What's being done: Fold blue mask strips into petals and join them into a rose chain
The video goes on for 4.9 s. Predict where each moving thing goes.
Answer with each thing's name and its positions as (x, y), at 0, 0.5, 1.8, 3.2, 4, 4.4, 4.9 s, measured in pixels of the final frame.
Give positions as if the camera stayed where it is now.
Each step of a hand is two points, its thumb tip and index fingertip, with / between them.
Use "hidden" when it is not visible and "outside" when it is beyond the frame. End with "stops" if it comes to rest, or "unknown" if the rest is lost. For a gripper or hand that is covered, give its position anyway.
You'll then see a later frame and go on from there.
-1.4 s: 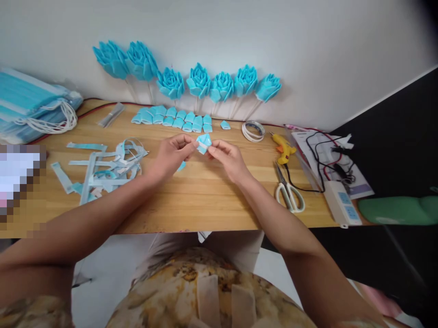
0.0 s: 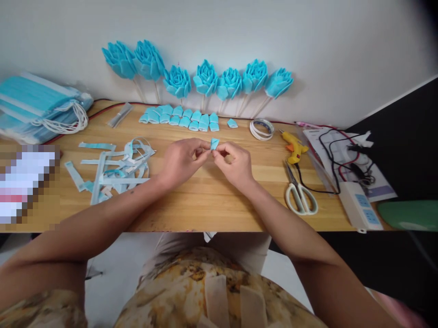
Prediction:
folded blue mask petal: (214, 144) (214, 146) (213, 140) (217, 147) (215, 151) (213, 163) (203, 170)
chain of joined blue petals: (186, 165) (186, 165) (186, 165) (186, 165) (183, 165) (196, 155) (193, 164)
left hand: (205, 152)/(210, 151) (203, 154)/(208, 156) (93, 148)/(93, 160) (212, 153)/(208, 155) (180, 156)/(176, 157) (190, 147)/(183, 146) (190, 156)/(185, 155)
right hand: (214, 152)/(215, 159) (214, 153)/(215, 160) (218, 147)/(218, 151) (222, 142)/(223, 144) (220, 145)/(219, 147) (216, 156)/(215, 158) (206, 167)/(206, 168)

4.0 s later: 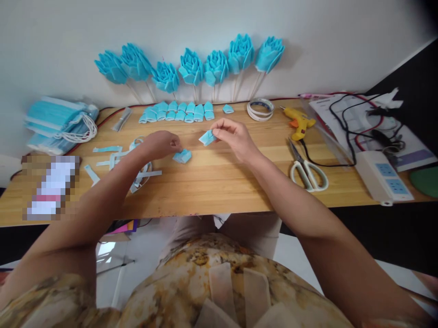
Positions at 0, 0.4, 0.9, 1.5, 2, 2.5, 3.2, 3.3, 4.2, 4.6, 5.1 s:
folded blue mask petal: (207, 138) (207, 149) (199, 158) (200, 158) (204, 150) (205, 140) (201, 135) (201, 135) (207, 146) (205, 147) (207, 152)
chain of joined blue petals: (182, 157) (190, 145) (190, 153) (191, 154) (195, 148) (197, 135) (192, 129) (192, 130) (203, 138) (199, 138) (201, 142)
left hand: (180, 149)/(176, 151) (185, 138)/(179, 138) (186, 147)/(181, 146) (187, 150)/(184, 149) (193, 137)/(190, 137) (206, 147)/(201, 154) (198, 138)/(197, 146) (198, 139)/(197, 147) (203, 144)/(198, 153) (201, 145)/(194, 153) (204, 149)/(195, 156)
right hand: (211, 131)/(211, 133) (208, 141)/(208, 144) (201, 154)/(202, 155) (201, 153)/(202, 153) (203, 145)/(200, 139) (207, 134)/(205, 127) (199, 143)/(207, 148) (201, 139)/(203, 145) (203, 142)/(213, 144) (203, 136)/(209, 144) (201, 137)/(207, 146)

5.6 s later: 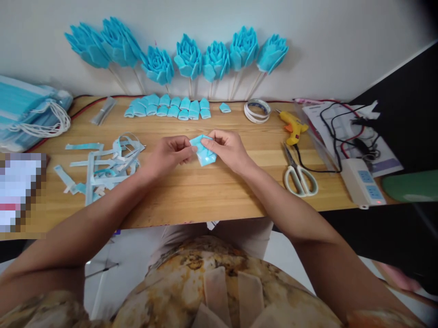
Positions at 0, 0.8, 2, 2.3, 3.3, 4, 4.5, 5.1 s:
folded blue mask petal: (207, 157) (209, 160) (210, 159) (206, 153) (204, 146) (199, 163) stops
chain of joined blue petals: (201, 148) (204, 153) (205, 151) (200, 142) (196, 137) (189, 161) stops
left hand: (202, 149)/(190, 157) (201, 147)/(193, 156) (200, 152)/(194, 160) (196, 144)/(190, 155) (196, 148)/(189, 157) (177, 133)/(185, 130) (186, 138)/(188, 147) (187, 139)/(184, 154)
right hand: (198, 140)/(208, 149) (201, 138)/(207, 148) (200, 137)/(207, 147) (202, 139)/(213, 148) (206, 131)/(209, 147) (202, 141)/(197, 140) (204, 143)/(199, 143) (203, 144)/(197, 144)

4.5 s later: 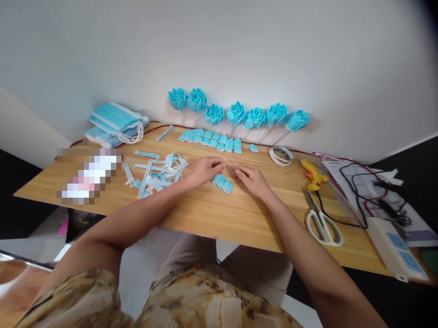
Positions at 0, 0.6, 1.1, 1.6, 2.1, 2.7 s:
bunch of loose blue petals: (211, 139) (211, 139) (211, 139) (214, 140) (226, 154) (230, 166)
left hand: (225, 165)/(223, 172) (226, 165)/(220, 176) (207, 145)/(210, 136) (203, 138)/(201, 129) (223, 159)/(222, 153) (197, 139)/(195, 138)
right hand: (235, 172)/(229, 171) (234, 172)/(227, 171) (238, 161)/(233, 160) (222, 149)/(223, 136) (228, 167)/(227, 156) (251, 152)/(248, 146)

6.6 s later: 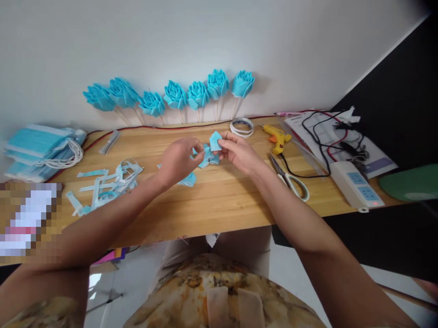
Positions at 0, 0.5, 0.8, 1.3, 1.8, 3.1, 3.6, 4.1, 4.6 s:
chain of joined blue petals: (185, 180) (185, 180) (185, 180) (185, 180) (181, 176) (181, 188) stops
bunch of loose blue petals: (205, 157) (205, 157) (179, 162) (177, 159) (182, 157) stops
right hand: (216, 141)/(217, 141) (225, 142)/(220, 134) (203, 155)/(193, 146) (188, 150)/(178, 156) (192, 174)/(180, 172) (199, 179)/(188, 172) (187, 173)/(181, 160) (177, 163)/(170, 159) (186, 146)/(185, 133)

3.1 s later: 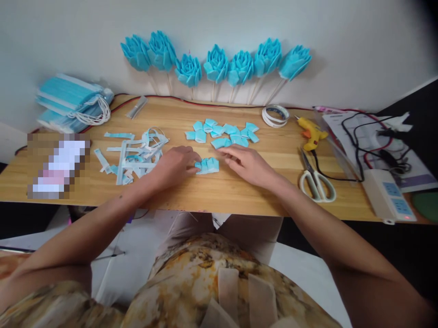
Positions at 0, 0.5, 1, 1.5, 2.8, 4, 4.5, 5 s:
folded blue mask petal: hidden hidden hidden (223, 111) (226, 139) (228, 124) (225, 132) (223, 129)
left hand: (196, 166)/(198, 162) (186, 150)/(189, 146) (188, 140)/(197, 139) (212, 130)/(214, 136) (224, 139)/(216, 145) (216, 121)/(216, 116) (225, 137)/(213, 144) (219, 128)/(212, 137)
right hand: (227, 160)/(215, 152) (219, 151)/(213, 137) (203, 141)/(196, 136) (224, 122)/(223, 107) (230, 131)/(230, 136) (231, 126)/(234, 135) (229, 128)/(233, 139) (230, 127)/(228, 140)

